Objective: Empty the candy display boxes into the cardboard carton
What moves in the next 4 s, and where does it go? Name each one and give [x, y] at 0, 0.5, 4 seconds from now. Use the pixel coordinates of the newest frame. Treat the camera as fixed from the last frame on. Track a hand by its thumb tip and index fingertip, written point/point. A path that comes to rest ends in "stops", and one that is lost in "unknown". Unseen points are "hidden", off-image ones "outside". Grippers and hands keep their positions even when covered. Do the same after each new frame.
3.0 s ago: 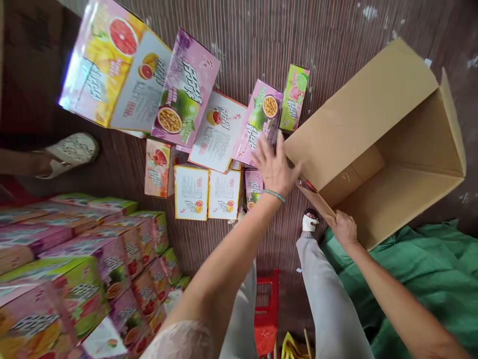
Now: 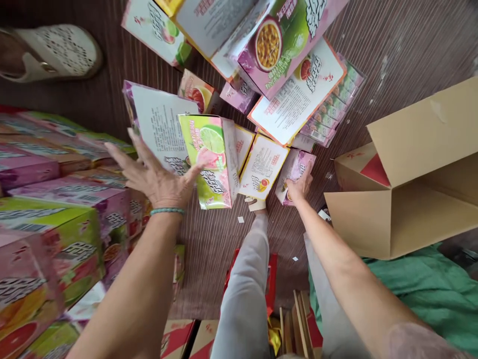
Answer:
open brown cardboard carton: [407, 179] [407, 179] [407, 206]
purple passion fruit candy box: [296, 176] [258, 159] [311, 268]
left hand: [203, 165]/[126, 134] [181, 240]/[151, 236] [264, 334]/[241, 287]
right hand: [290, 182]/[309, 164] [247, 196]/[257, 160] [356, 210]/[360, 201]

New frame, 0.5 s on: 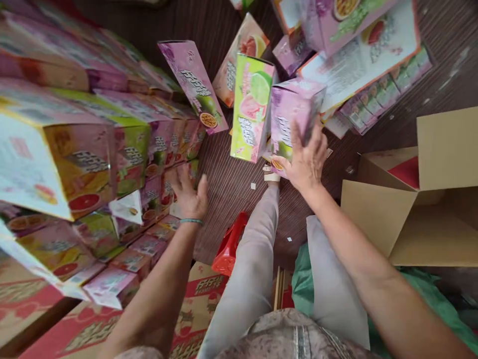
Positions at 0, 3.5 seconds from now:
open brown cardboard carton: [415, 194] [422, 226]
purple passion fruit candy box: [294, 122] [319, 224]
left hand: [205, 176]/[182, 166] [259, 266]/[248, 226]
right hand: [273, 154]/[294, 121] [367, 208]/[374, 202]

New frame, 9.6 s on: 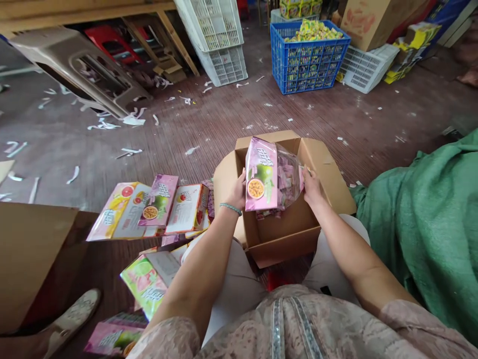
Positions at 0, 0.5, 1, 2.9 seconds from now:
purple passion fruit candy box: [272, 177] [265, 171] [269, 187] outside
right hand: [304, 163]/[304, 173] [295, 165]/[296, 175] [298, 168]/[299, 175] outside

